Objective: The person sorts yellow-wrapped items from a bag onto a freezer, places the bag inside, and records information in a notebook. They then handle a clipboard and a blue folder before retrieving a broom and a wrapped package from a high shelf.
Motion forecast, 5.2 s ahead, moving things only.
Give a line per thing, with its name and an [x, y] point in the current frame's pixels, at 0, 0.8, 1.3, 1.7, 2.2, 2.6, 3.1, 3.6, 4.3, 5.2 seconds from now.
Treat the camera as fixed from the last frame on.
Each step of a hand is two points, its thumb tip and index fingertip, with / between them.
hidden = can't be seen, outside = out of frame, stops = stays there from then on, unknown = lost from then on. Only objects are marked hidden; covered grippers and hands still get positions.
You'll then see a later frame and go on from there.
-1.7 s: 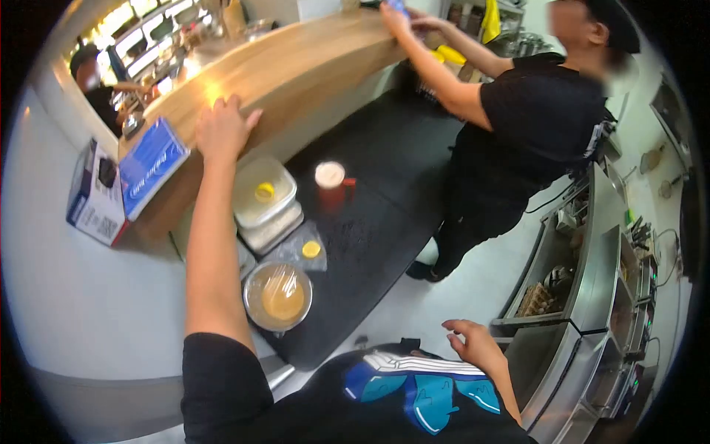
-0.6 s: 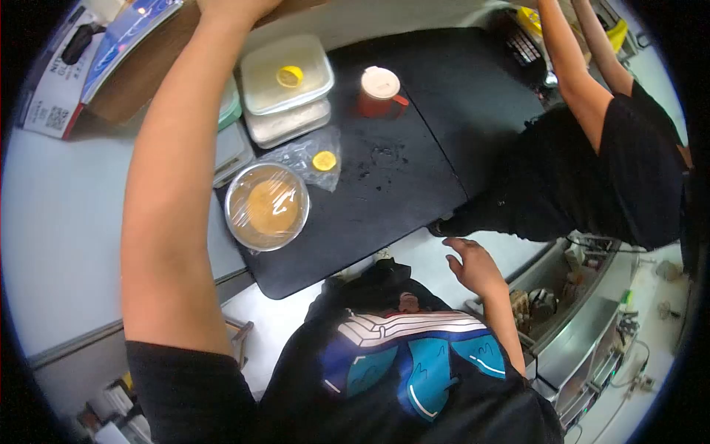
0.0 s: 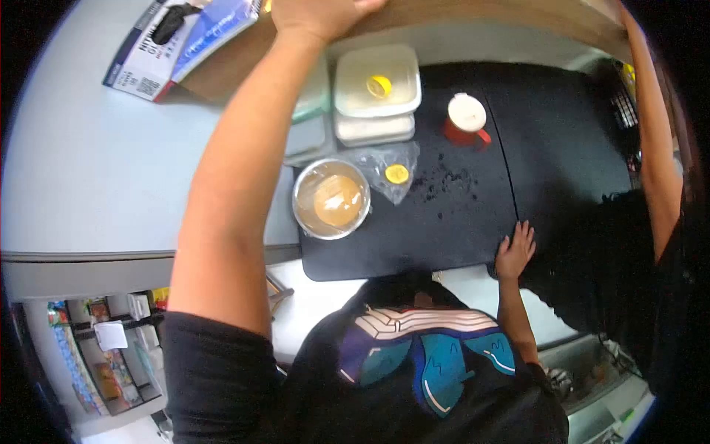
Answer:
left hand: outside outside outside outside outside [419, 120]/[431, 73] [335, 322]/[330, 306] [270, 369]/[264, 360] [241, 385]/[239, 385] [227, 404]/[227, 403]
right hand: [507, 239]/[521, 225] [508, 242]/[518, 228] [506, 243]/[517, 228] [505, 243]/[516, 228] [505, 244]/[516, 228] [506, 244]/[516, 229] [503, 227]/[512, 214] [315, 311]/[313, 311] [225, 309]/[226, 309] [220, 313]/[222, 308]

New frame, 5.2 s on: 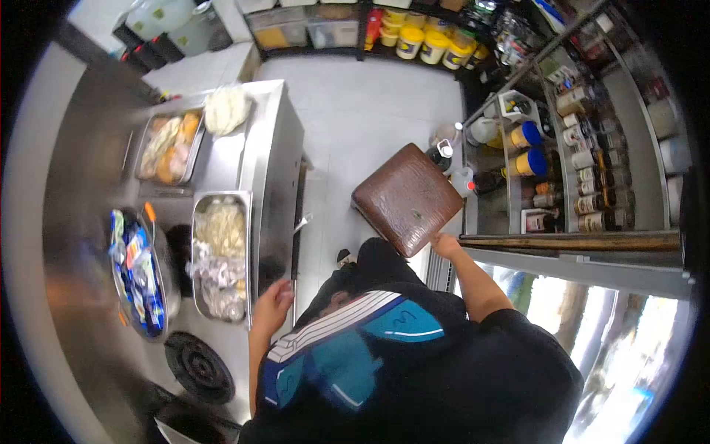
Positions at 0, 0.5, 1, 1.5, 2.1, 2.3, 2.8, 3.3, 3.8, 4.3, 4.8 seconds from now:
glass refrigerator door: [605, 344] [605, 344] [605, 344] [620, 352] [597, 344] [594, 350] [588, 365] outside outside outside outside
left hand: [292, 295]/[287, 282] [339, 240]/[341, 229] [434, 185]/[436, 178] [512, 195]/[516, 195] [476, 161]/[472, 161] [459, 142]/[463, 145] [458, 152]/[463, 156] [464, 256]/[467, 264] [430, 308]/[426, 315] [406, 279]/[398, 283] [307, 241]/[302, 257]
right hand: [431, 240]/[433, 239] [447, 254]/[444, 253] [539, 240]/[540, 238] [559, 237]/[564, 235] [561, 227]/[568, 235] [565, 232]/[570, 239] [574, 234]/[584, 235] [445, 413]/outside [378, 429]/outside [281, 225]/[276, 232] [203, 144]/[210, 151]

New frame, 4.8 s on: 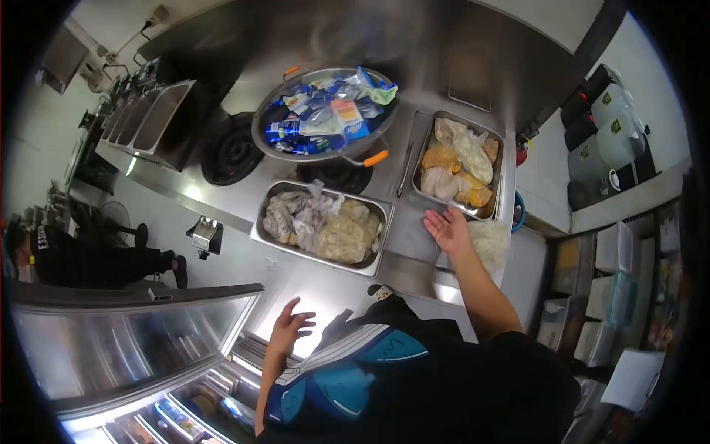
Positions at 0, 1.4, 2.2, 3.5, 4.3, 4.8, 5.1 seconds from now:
glass refrigerator door: [128, 342] [128, 342] [128, 342] [128, 342] [128, 342] [140, 355] [151, 384]
steel tray of white and pale green bagged food: [323, 226] [318, 239] [286, 364] hidden hidden hidden hidden
steel tray of orange and white bagged food: [459, 164] [474, 176] [332, 300] [259, 394] stops
left hand: [304, 316]/[297, 299] [314, 261]/[318, 262] [295, 379]/[294, 376] [270, 413]/[272, 403] [359, 407]/[363, 404] [280, 372]/[281, 371] [347, 376]/[350, 375]
right hand: [450, 206]/[442, 211] [516, 217]/[503, 202] [376, 296]/[375, 295] [253, 393]/[257, 392] [217, 275]/[220, 268] [229, 296]/[232, 285] [252, 326]/[245, 312]

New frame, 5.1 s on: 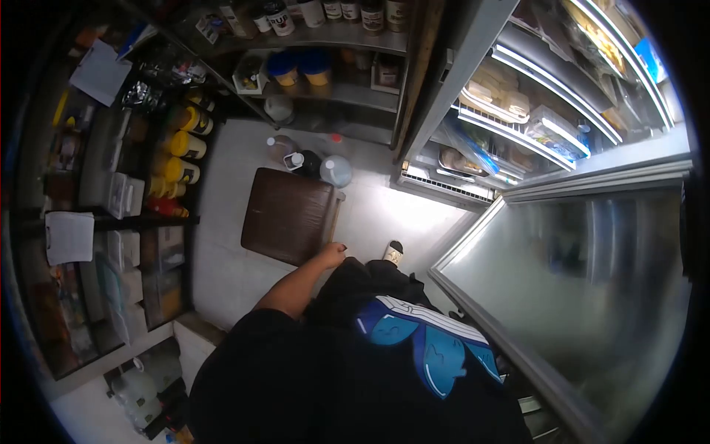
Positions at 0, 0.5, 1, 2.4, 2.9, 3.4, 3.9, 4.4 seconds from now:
glass refrigerator door: [582, 283] [550, 169] [535, 113] [535, 113] [535, 113] [535, 113] [535, 113] [599, 129]
clear bag of white food: [248, 390] [248, 390] [248, 390] [236, 382] [241, 378] [245, 388] [200, 335] [227, 264]
left hand: [345, 255]/[344, 251] [277, 274]/[277, 271] [296, 307]/[296, 306] [232, 394]/[244, 409] [236, 389]/[245, 395] [239, 411]/[236, 400] [190, 357]/[187, 325] [203, 289]/[217, 252]
right hand: [451, 309]/[461, 311] [417, 228]/[430, 209] [379, 184]/[377, 179] [291, 197]/[295, 195] [233, 384]/[221, 382] [227, 396]/[219, 396] [188, 352]/[173, 343] [447, 70]/[449, 62]

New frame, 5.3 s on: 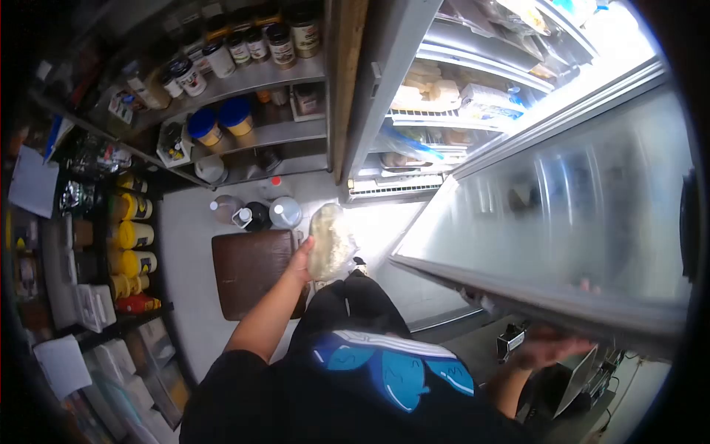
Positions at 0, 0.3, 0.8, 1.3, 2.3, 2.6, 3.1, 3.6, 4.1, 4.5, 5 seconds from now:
glass refrigerator door: [560, 222] [538, 221] [536, 218] [538, 213] [540, 209] [549, 218] [531, 224] [489, 115] [457, 86] hidden hidden
clear bag of white food: [330, 242] [378, 196] [392, 170] [398, 170] hidden hidden hidden hidden hidden hidden hidden
left hand: [308, 237]/[330, 234] [362, 191]/[376, 189] [383, 161]/[386, 160] [396, 157]/[382, 161] [398, 168]/[385, 163] [371, 245]/[368, 239] [269, 314]/[265, 311] [278, 328]/[275, 328] [275, 320]/[274, 321] [267, 341]/[266, 343] [221, 373]/[220, 371]
right hand: [576, 349]/[603, 311] [589, 333]/[600, 314] [592, 272]/[599, 275] [592, 267]/[599, 269] [596, 269]/[604, 271] [594, 293]/[604, 297] [560, 297]/[575, 275] [438, 103]/[454, 69] [327, 144]/[317, 117] [246, 166]/[232, 155] [193, 282]/[185, 280]

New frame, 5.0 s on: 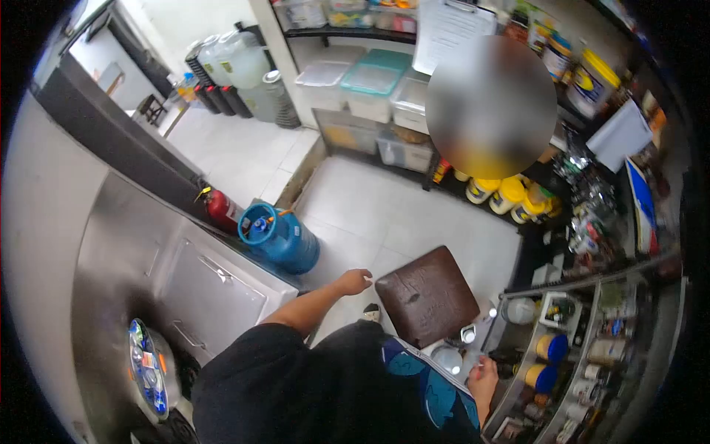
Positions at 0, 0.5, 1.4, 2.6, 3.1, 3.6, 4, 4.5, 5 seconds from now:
left hand: [370, 283]/[369, 277] [308, 246]/[308, 241] [285, 217]/[283, 220] [187, 140]/[189, 148] [157, 86]/[158, 88] [138, 95]/[139, 98] [126, 95]/[127, 97] [123, 95]/[124, 97] [115, 112]/[116, 114]
right hand: [476, 370]/[481, 359] [433, 275]/[434, 265] [357, 126]/[354, 123] [194, 62]/[194, 65] [172, 59]/[173, 61] [151, 62]/[150, 63] [141, 68]/[140, 69] [135, 72]/[134, 73] [123, 90]/[122, 92]

